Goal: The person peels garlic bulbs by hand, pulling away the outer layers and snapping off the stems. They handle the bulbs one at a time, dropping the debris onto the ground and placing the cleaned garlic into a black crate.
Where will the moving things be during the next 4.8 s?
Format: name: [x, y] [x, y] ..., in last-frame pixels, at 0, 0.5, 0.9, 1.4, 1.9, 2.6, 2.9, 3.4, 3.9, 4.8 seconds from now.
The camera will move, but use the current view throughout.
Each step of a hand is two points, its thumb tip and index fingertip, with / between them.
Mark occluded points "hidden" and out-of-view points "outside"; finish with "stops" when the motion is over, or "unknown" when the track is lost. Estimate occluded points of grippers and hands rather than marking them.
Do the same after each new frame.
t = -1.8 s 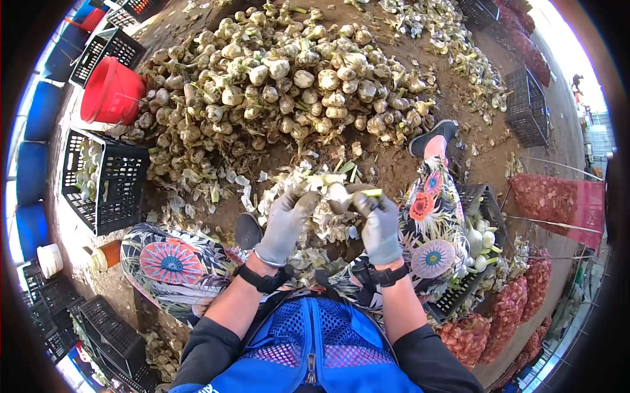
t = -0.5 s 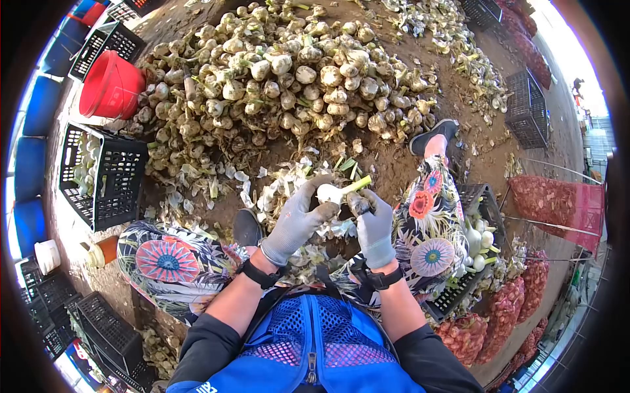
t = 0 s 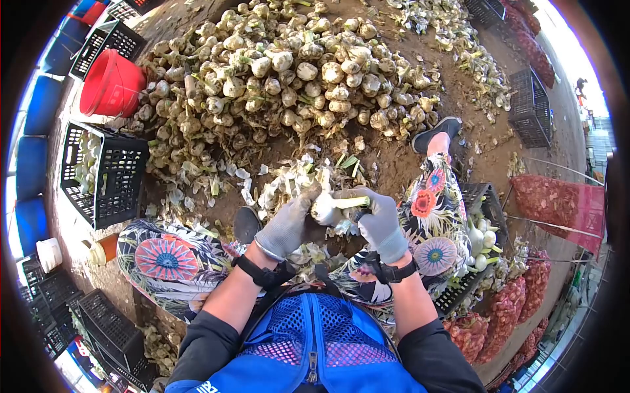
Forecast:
white garlic bulb with long green stem: [326, 209] [335, 219] [378, 205] [367, 211] [356, 211] [353, 210] [367, 211] [413, 219] hidden hidden
left hand: [317, 190]/[333, 195] [328, 198]/[349, 217] [339, 235]/[332, 242] [351, 239]/[352, 232] [336, 219]/[339, 221] [334, 217]/[330, 220] [321, 206]/[318, 207] [341, 225]/[339, 226] [321, 193]/[321, 191] [327, 195]/[317, 170]
right hand: [350, 213]/[341, 197] [356, 220]/[355, 191] [398, 196]/[383, 194] [385, 200]/[374, 199] [371, 210]/[375, 198] [371, 212]/[370, 200] [390, 205]/[383, 199] [435, 215]/[425, 208] [412, 166]/[413, 154] [337, 180]/[336, 177]

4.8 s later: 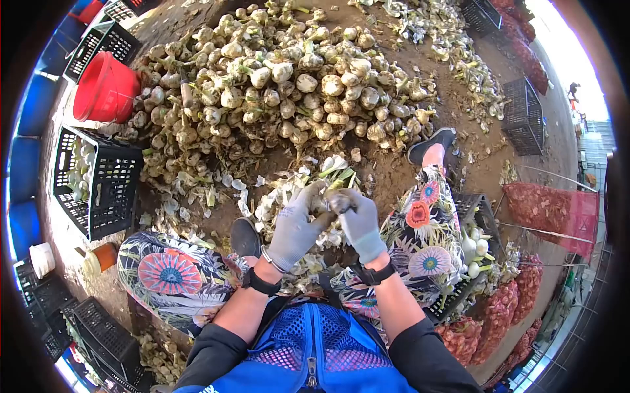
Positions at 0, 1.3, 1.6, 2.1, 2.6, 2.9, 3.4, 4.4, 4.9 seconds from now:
small garlic bulb with pale stem: [321, 201] [351, 214] [359, 214] [323, 205] [323, 208] [309, 203] [315, 204] [301, 202] [297, 203]
left hand: [329, 212]/[318, 186] [311, 208]/[318, 206] [335, 231]/[328, 224] [323, 208]/[324, 197] [323, 210]/[324, 199] [304, 200]/[310, 197] [306, 203]/[312, 197] [287, 205]/[296, 192] [283, 203]/[291, 196]
right hand: [338, 197]/[336, 193] [365, 206]/[360, 200] [381, 207]/[368, 208] [348, 208]/[342, 205] [337, 212]/[329, 213] [336, 226]/[331, 227] [327, 205]/[320, 215] [323, 219]/[322, 197] [307, 219]/[306, 215]

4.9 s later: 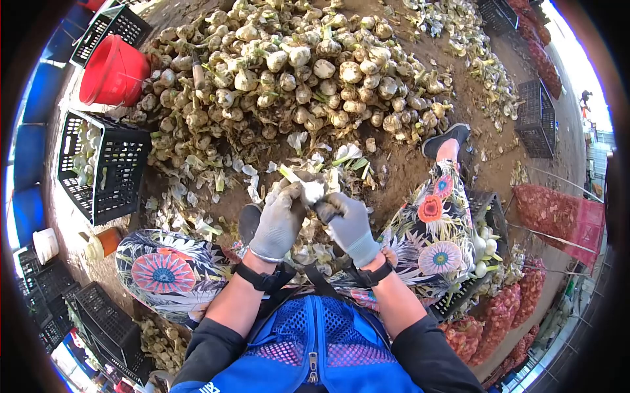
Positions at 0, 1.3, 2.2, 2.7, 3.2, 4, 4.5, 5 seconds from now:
round garlic bulb with short stem: hidden [334, 190] [342, 236] [351, 226] [391, 202] [355, 209] [362, 226] [369, 214]
left hand: [297, 190]/[306, 184] [344, 199]/[332, 170] [335, 205]/[356, 225] [334, 197]/[336, 202] [325, 202]/[309, 182] [339, 212]/[340, 203] [347, 223]/[351, 215] [360, 225]/[345, 224]
right hand: [322, 208]/[321, 204] [357, 184]/[351, 172] [362, 208]/[360, 181] [377, 208]/[365, 193] [417, 197]/[410, 201] [370, 215]/[371, 200] [388, 205]/[382, 200] [399, 204]/[386, 206]

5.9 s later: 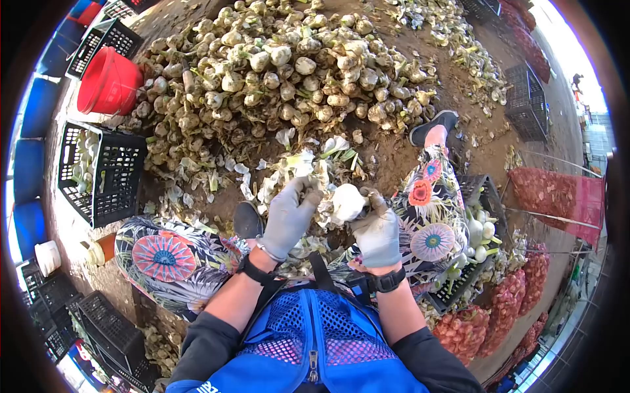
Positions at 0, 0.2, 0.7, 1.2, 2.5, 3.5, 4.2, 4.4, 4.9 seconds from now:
round garlic bulb with short stem: [348, 201] [330, 199] [415, 180] hidden hidden hidden hidden hidden hidden
large garlic bulb with thick stem: hidden hidden hidden hidden [330, 190] [334, 212] [376, 204] [358, 208] [360, 212]
left hand: [326, 198]/[318, 192] [334, 204]/[322, 176] [324, 191]/[322, 176] [321, 175]/[320, 188] [337, 199]/[333, 173] [324, 187]/[353, 204] [342, 200]/[335, 176] [348, 203]/[350, 194] [341, 214]/[349, 201]
right hand: [376, 194]/[364, 190] [363, 195]/[361, 186] [409, 201]/[404, 194] [389, 90]/[394, 75] [356, 181]/[352, 174] [358, 201]/[359, 174] [402, 183]/[390, 185] [372, 194]/[375, 190] [374, 191]/[372, 193]

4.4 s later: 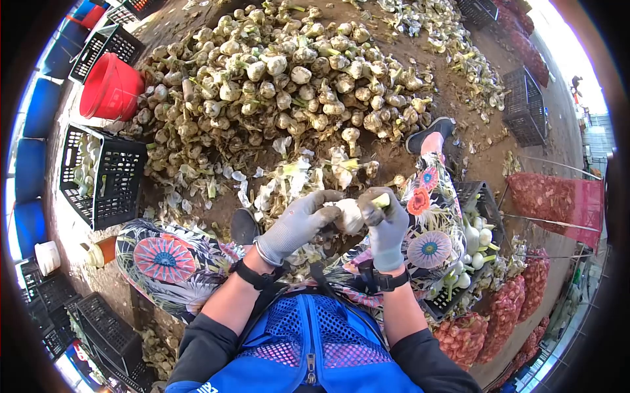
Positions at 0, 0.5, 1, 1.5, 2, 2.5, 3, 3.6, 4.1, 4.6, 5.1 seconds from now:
large garlic bulb with thick stem: [348, 215] [351, 220] [369, 209] [369, 204] [486, 252] hidden hidden hidden hidden hidden hidden
small garlic bulb with thin green stem: [399, 181] [399, 181] [399, 181] [399, 181] [399, 181] [361, 177] [329, 174] [329, 204] [321, 212] [334, 205] [334, 203]
left hand: [339, 211]/[342, 201] [332, 221]/[340, 209] [348, 230]/[335, 239] [307, 200]/[315, 201] [321, 204]/[320, 194] [316, 195]/[317, 191] [331, 200]/[320, 167] [334, 211]/[327, 180] [310, 197]/[328, 203] [323, 202]/[329, 198] [341, 213]/[329, 188]
right hand: [362, 201]/[365, 197] [365, 199]/[363, 200] [395, 194]/[380, 197] [392, 193]/[374, 191] [502, 235]/[507, 231] [389, 182]/[391, 173] [337, 184]/[326, 181] [346, 196]/[340, 185] [344, 206]/[341, 190] [344, 201]/[339, 190] [359, 193]/[356, 184]

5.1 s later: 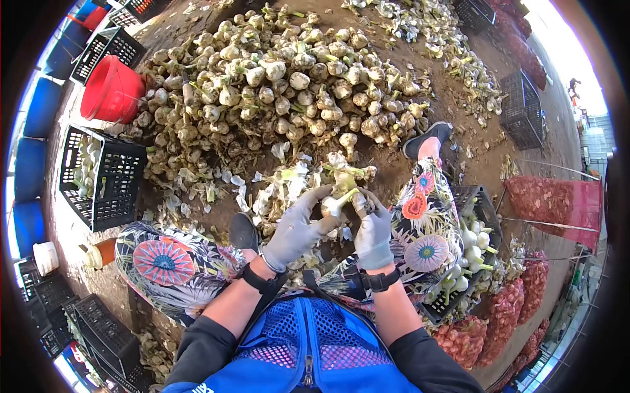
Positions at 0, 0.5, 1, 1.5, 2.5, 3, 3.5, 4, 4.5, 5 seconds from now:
small garlic bulb with thin green stem: [331, 206] [325, 203] [315, 207] [314, 214] [350, 217] [355, 219] [357, 209] [350, 209] [332, 209] [328, 214]
left hand: [338, 217]/[327, 192] [331, 212]/[321, 187] [302, 196]/[320, 204] [304, 196]/[321, 210] [328, 214]/[327, 202] [329, 213]/[328, 212] [337, 229]/[334, 226] [328, 224]/[326, 223] [340, 219]/[334, 196] [317, 219]/[325, 200]
right hand: [356, 197]/[352, 189] [344, 203]/[337, 198] [340, 212]/[334, 201] [337, 215]/[332, 199] [374, 209]/[366, 195] [373, 213]/[369, 198] [378, 204]/[371, 192] [371, 202]/[368, 192] [353, 203]/[352, 192] [341, 218]/[339, 198]

